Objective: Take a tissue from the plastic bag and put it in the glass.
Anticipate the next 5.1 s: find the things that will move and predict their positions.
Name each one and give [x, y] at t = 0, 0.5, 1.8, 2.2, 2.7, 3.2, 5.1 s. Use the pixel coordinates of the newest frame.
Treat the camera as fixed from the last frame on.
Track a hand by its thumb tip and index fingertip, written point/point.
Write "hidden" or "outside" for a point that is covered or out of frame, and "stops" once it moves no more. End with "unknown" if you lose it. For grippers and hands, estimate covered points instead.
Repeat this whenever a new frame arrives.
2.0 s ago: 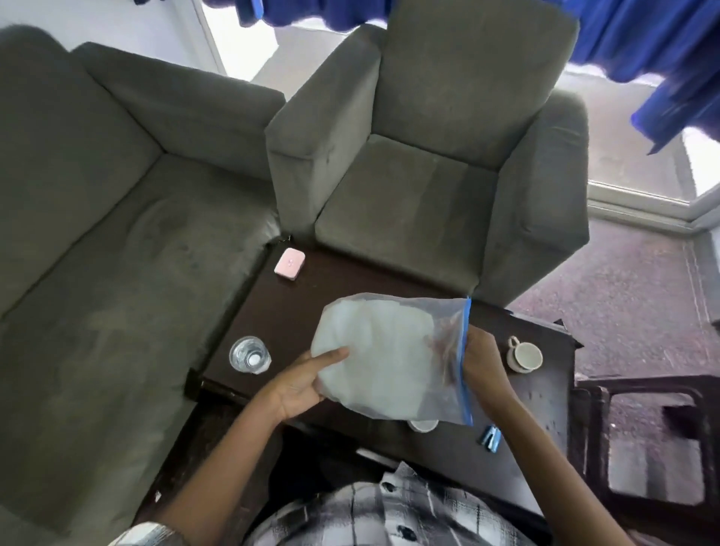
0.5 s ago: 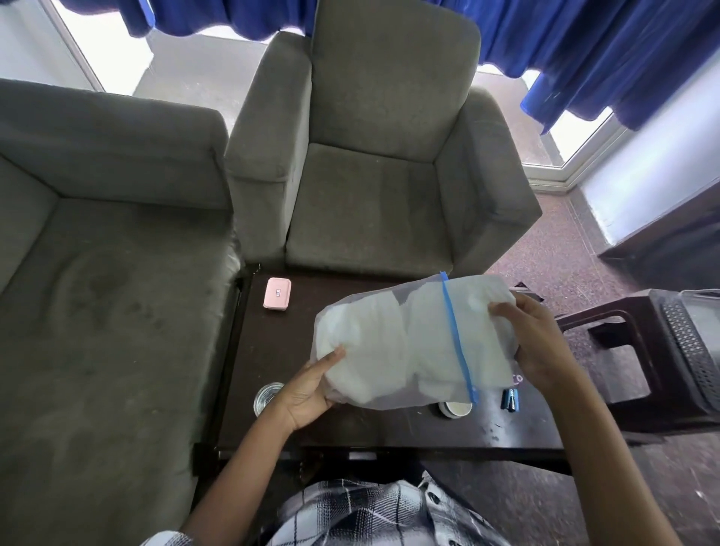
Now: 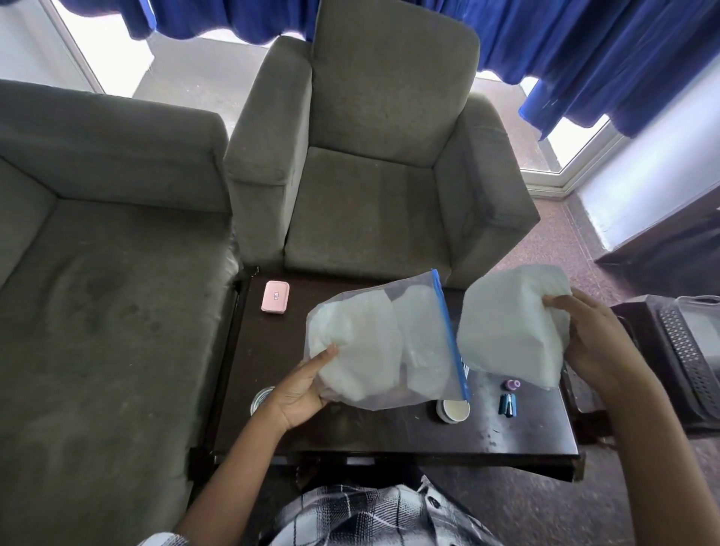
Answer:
clear zip bag of tissues: [385, 343] [387, 343] [375, 352] [376, 347] [351, 338] [330, 346] [315, 351]
white tissue: [514, 324] [490, 369] [447, 387] [459, 390] [473, 338] [426, 342] [454, 355]
left hand: [345, 352]/[353, 340] [357, 351]/[367, 338] [361, 359]/[377, 342] [353, 353]/[369, 339] [324, 334]/[335, 329] [319, 335]/[322, 334] [425, 332]/[444, 333]
right hand: [545, 298]/[540, 286] [474, 322]/[465, 315] [454, 354]/[438, 323] [451, 339]/[451, 336] [507, 318]/[495, 300] [449, 327]/[440, 317] [475, 313]/[470, 315]

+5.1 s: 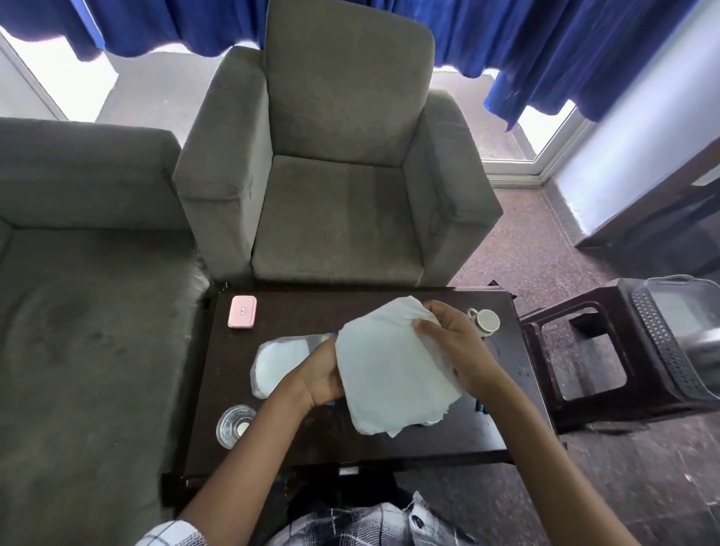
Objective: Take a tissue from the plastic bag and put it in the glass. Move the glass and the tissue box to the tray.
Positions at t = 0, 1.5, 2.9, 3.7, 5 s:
white tissue: [394, 366] [387, 353] [375, 376] [397, 344] [395, 346]
left hand: [369, 343]/[383, 343] [367, 346]/[367, 325] [343, 357]/[347, 349] [346, 342]/[355, 339] [239, 450]/[251, 398]
right hand: [412, 321]/[407, 323] [416, 341]/[407, 341] [406, 378]/[407, 369] [411, 345]/[410, 339] [336, 486]/[327, 493]

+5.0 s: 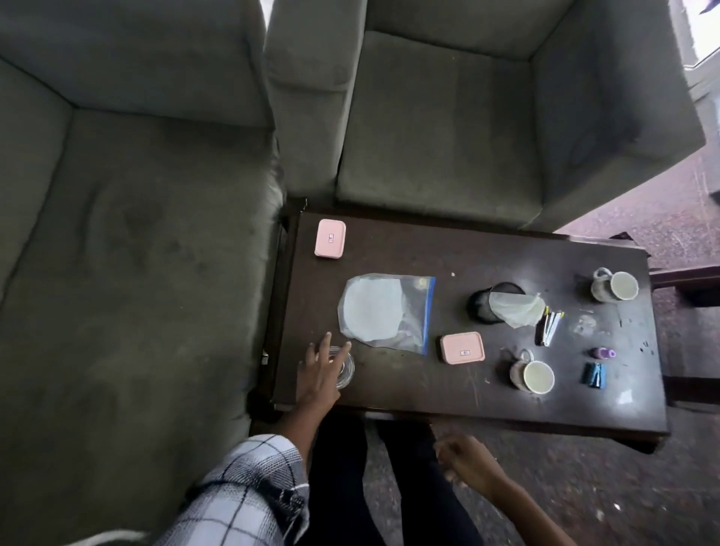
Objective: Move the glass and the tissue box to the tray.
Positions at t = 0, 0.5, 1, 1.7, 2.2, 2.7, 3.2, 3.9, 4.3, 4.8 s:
white tissue: [516, 308] [516, 308] [507, 297] [491, 305] [493, 259] [484, 246] [484, 248] [503, 255] stops
clear drinking glass: [339, 367] [367, 358] [455, 278] [462, 251] [463, 250] [458, 247] stops
black round tissue holder: [491, 304] [491, 304] [490, 301] [481, 308] [477, 266] [475, 250] [476, 252] [489, 255] stops
pink lidded box: [330, 239] [330, 239] [330, 239] [330, 239] [330, 239] [330, 239] [330, 239] [329, 235] [337, 238] [462, 328]
left hand: [335, 393]/[346, 341] [362, 377]/[379, 337] [451, 294]/[470, 256] [459, 266]/[471, 233] [460, 266]/[464, 220] [464, 263]/[446, 223] [463, 262]/[450, 222] [359, 250]/[343, 226] [355, 256]/[342, 222] [480, 357]/[459, 308]
right hand: [446, 453]/[440, 461] [489, 434]/[498, 442] [514, 336]/[516, 308] [518, 331]/[507, 295] [492, 271]/[507, 236] [479, 257]/[497, 222] [478, 261]/[498, 225] [453, 304]/[459, 270] [439, 369]/[443, 342] [526, 405]/[539, 379]

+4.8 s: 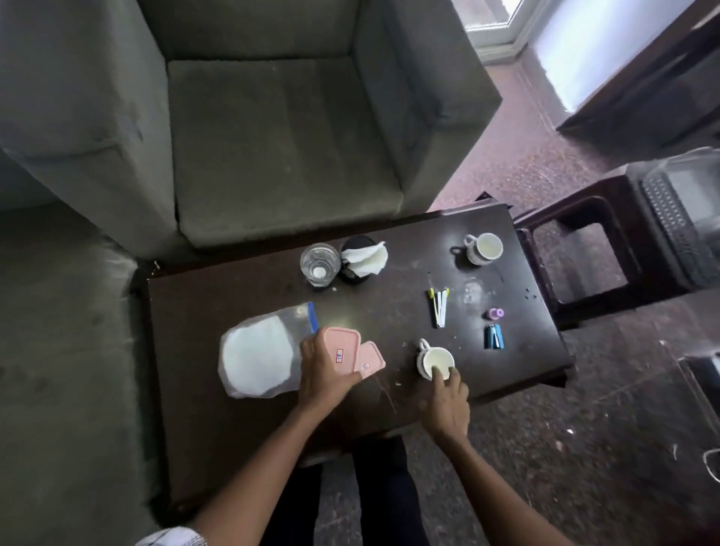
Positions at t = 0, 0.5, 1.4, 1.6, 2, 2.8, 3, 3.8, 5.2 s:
pink lidded box: [340, 350] [343, 362] [510, 377] [615, 394] outside outside outside outside outside
pink lidded box: [370, 359] [360, 363] [584, 402] [676, 423] outside outside outside outside [670, 178]
left hand: [361, 377]/[329, 332] [373, 381]/[330, 346] [518, 382]/[493, 337] [604, 398]/[597, 349] outside outside outside outside outside/[710, 183]
right hand: [427, 401]/[434, 369] [369, 366]/[355, 345] [570, 417]/[581, 399] [655, 428]/[676, 414] outside outside outside outside [709, 195]/[712, 190]

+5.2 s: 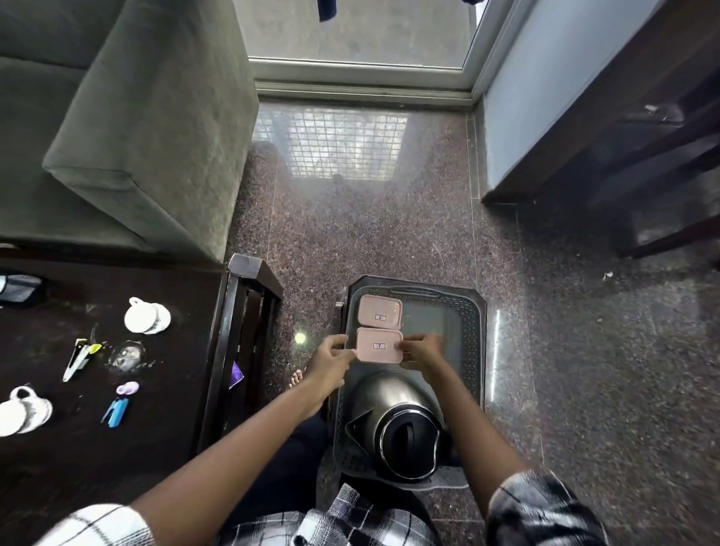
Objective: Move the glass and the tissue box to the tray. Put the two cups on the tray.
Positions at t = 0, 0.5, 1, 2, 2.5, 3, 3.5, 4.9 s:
white cup: [22, 413] [22, 413] [22, 413] [22, 413] [22, 413] [22, 413] [22, 413] outside
left hand: [354, 350]/[349, 338] [330, 372]/[338, 365] [333, 378]/[340, 371] [213, 456]/[218, 448] outside outside outside outside
right hand: [394, 350]/[397, 346] [394, 344]/[394, 341] [403, 344]/[394, 332] [230, 428]/[217, 428] outside outside outside/[20, 431] [116, 321]/[135, 295]

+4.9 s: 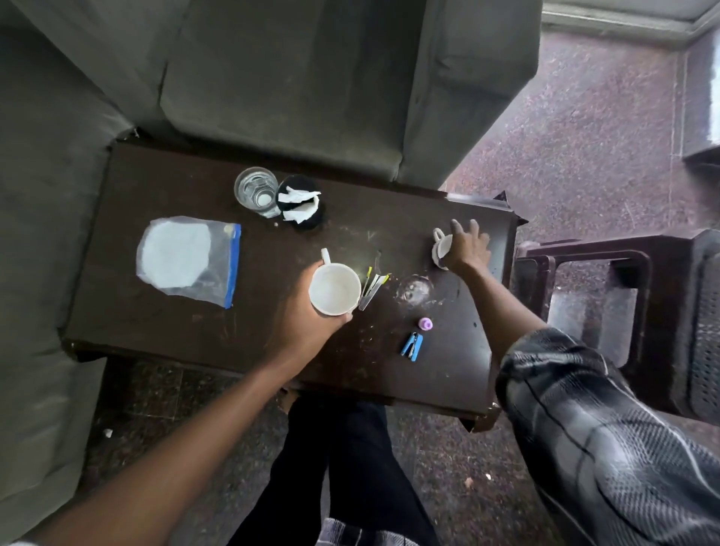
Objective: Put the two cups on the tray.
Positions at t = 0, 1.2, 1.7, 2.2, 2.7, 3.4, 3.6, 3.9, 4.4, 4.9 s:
white cup: [334, 288] [499, 465] outside outside outside outside outside outside outside outside
white cup: [447, 250] outside outside outside outside outside outside outside outside outside
left hand: [351, 314]/[325, 261] [499, 534]/[526, 458] outside outside outside outside outside outside outside outside
right hand: [439, 252]/[452, 226] outside outside outside outside outside outside outside outside outside

